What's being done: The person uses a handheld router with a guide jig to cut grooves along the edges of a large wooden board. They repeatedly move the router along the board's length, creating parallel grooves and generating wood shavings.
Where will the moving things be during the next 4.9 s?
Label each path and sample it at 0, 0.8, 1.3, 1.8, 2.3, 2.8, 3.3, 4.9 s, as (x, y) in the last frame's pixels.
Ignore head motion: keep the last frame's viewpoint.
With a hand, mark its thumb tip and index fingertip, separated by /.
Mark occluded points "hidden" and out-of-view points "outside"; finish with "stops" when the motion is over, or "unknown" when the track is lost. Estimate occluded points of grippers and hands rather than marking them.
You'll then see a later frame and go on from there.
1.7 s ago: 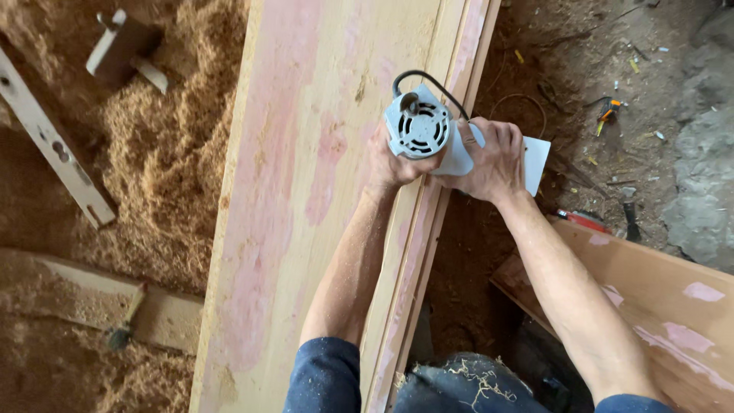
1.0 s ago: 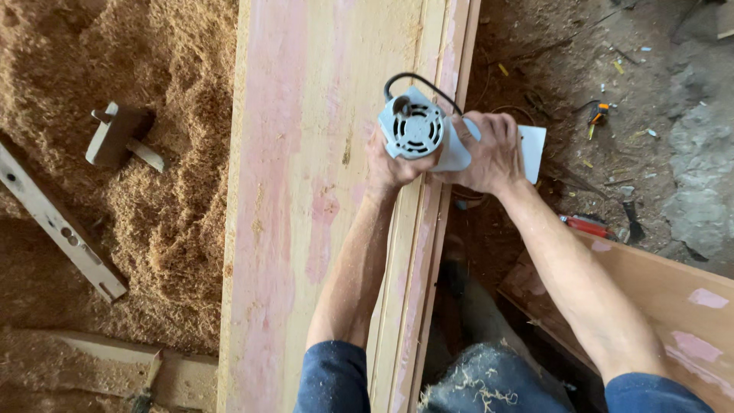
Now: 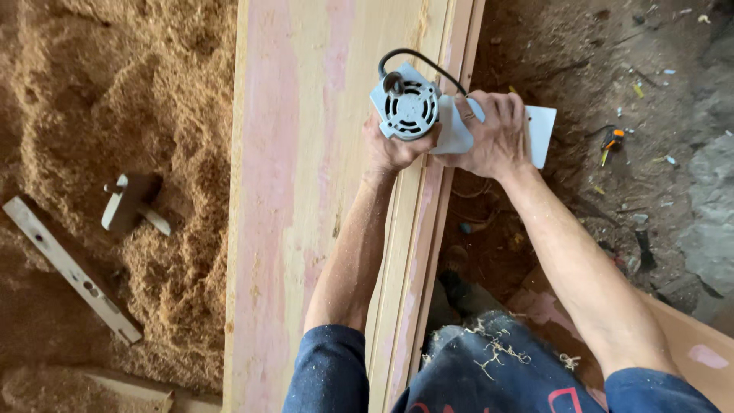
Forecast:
gray handheld router with wooden guide jig: (411, 112) (417, 105) (488, 98) (514, 124) (537, 112) (553, 110) (520, 115) (459, 97)
left hand: (438, 126)/(409, 93) (438, 113)/(408, 77) (486, 136)/(461, 103) (547, 90)/(495, 63) (539, 81)/(508, 71) (527, 60)/(526, 63) (478, 73)/(484, 78) (406, 288)/(390, 277)
right hand: (440, 166)/(460, 101) (402, 133)/(412, 92) (464, 148)/(469, 120) (501, 178)/(500, 130) (522, 166)/(521, 127) (560, 195)/(515, 135) (488, 163)/(492, 129) (472, 76)/(441, 70)

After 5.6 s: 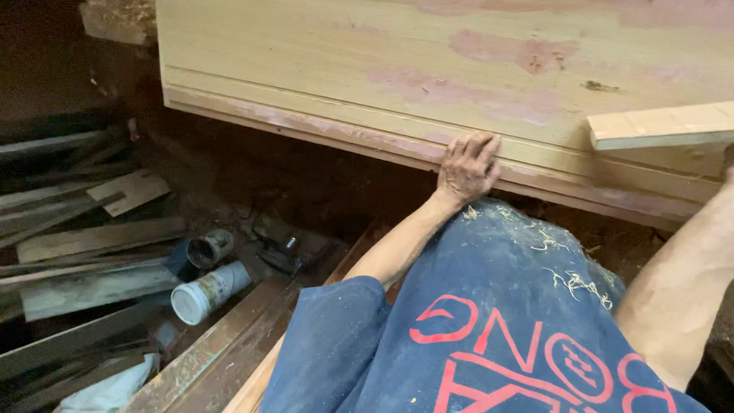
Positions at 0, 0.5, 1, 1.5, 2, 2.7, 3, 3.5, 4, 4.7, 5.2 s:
gray handheld router with wooden guide jig: (727, 186) (727, 161) (727, 161) (727, 161) (707, 147) (700, 195) (662, 198) (644, 197) (654, 198) (647, 193) (636, 192)
left hand: (496, 161)/(497, 136) (535, 170)/(545, 147) (530, 169)/(546, 147) (531, 166)/(545, 152) outside/(717, 157) outside outside (722, 259)/(728, 194) outside/(714, 184) (715, 242)/(709, 184) (710, 239)/(726, 197)

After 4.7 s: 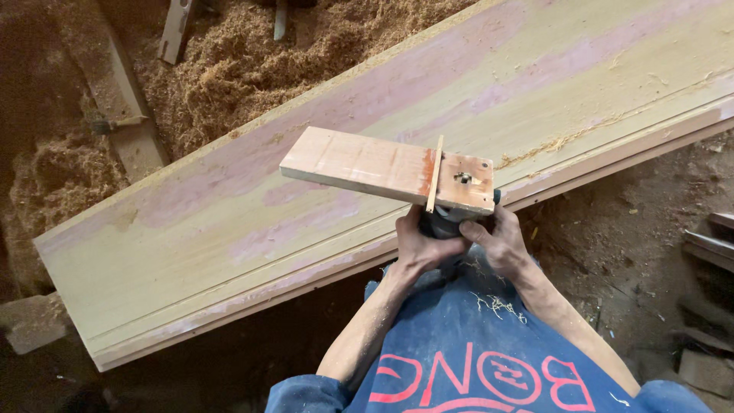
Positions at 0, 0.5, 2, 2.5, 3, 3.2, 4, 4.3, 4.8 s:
gray handheld router with wooden guide jig: (450, 211) (444, 212) (445, 210) (438, 204) (439, 210) (437, 211) (432, 208) (438, 211) (440, 209)
left hand: (466, 235)/(444, 198) (459, 236)/(450, 205) (459, 231)/(447, 194) (451, 233)/(442, 196) (447, 239)/(438, 201) (445, 237)/(436, 200) (439, 234)/(428, 195) (442, 238)/(431, 199) (445, 239)/(432, 194)
right hand: (464, 226)/(462, 205) (458, 232)/(457, 209) (461, 235)/(462, 205) (475, 198)/(476, 186) (494, 169)/(489, 188) (475, 193)/(478, 191) (478, 191)/(470, 182) (474, 191)/(468, 191) (507, 189)/(501, 187)

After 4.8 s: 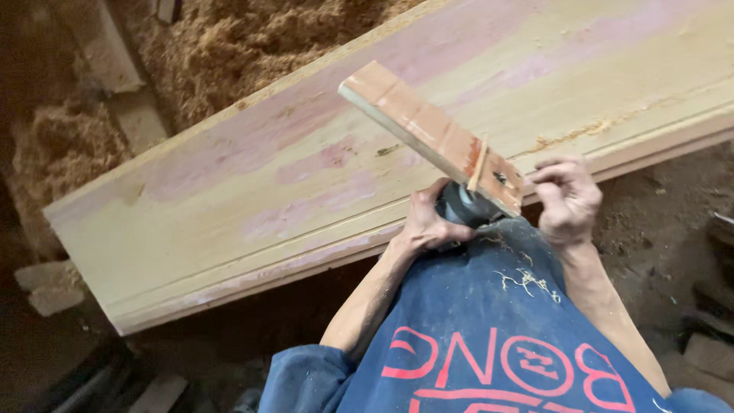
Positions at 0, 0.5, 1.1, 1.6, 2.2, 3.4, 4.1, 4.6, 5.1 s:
gray handheld router with wooden guide jig: (468, 200) (486, 166) (489, 156) (533, 152) (664, 135) (715, 178) (587, 252) (426, 278) (341, 338)
left hand: (471, 231)/(458, 180) (507, 188)/(471, 142) (492, 164)/(502, 155) (526, 146)/(560, 159) (675, 142)/(699, 150) outside (643, 231)/(638, 202) (478, 267)/(479, 242) (382, 339)/(386, 326)
right hand: (546, 180)/(539, 178) (555, 206)/(542, 201) (480, 242)/(487, 207) (502, 231)/(561, 179) (635, 182)/(662, 157) (651, 205)/(698, 161) (535, 245)/(581, 223) (391, 258)/(441, 262) (313, 316)/(354, 321)

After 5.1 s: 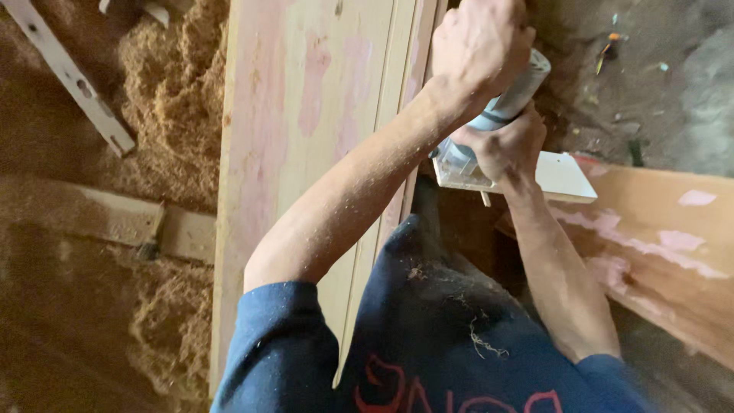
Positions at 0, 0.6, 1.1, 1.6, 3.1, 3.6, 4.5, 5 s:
gray handheld router with wooden guide jig: (499, 106) (434, 184) (416, 187) (433, 261) (332, 338) (337, 340) (345, 347) (354, 328)
left hand: (524, 28)/(511, 18) (451, 111)/(441, 111) (431, 123)/(418, 121) (442, 215)/(407, 191) (339, 353)/(331, 310) (340, 342)/(332, 310) (349, 331)/(343, 310) (353, 308)/(344, 293)
right hand: (454, 128)/(489, 91) (406, 200)/(431, 172) (390, 203)/(415, 173) (410, 283)/(429, 248) (388, 337)/(389, 304) (388, 331)/(388, 297) (374, 329)/(376, 290) (385, 306)/(381, 276)

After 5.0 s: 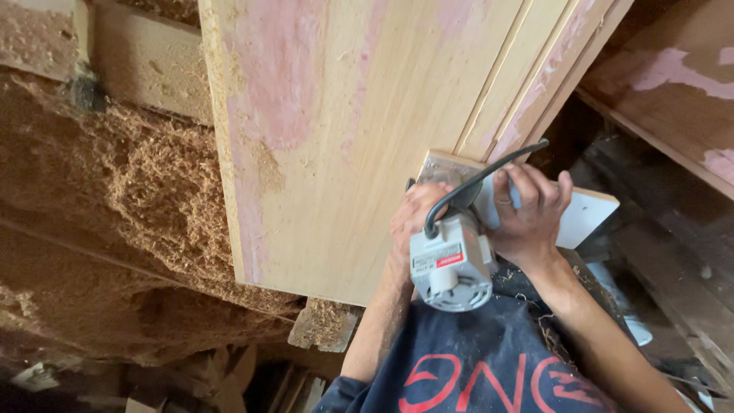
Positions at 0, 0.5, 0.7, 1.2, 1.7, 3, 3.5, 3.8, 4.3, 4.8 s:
gray handheld router with wooden guide jig: (450, 243) (459, 217) (463, 204) (461, 159) (453, 130) outside outside outside hidden hidden
left hand: (455, 218)/(448, 198) (460, 189)/(451, 177) (464, 175)/(458, 159) (451, 138)/(459, 116) (506, 142)/(468, 72) outside outside unknown
right hand: (483, 207)/(498, 171) (490, 190)/(511, 148) (496, 177)/(518, 132) (493, 166)/(529, 106) (475, 157)/(536, 79) outside outside outside outside unknown

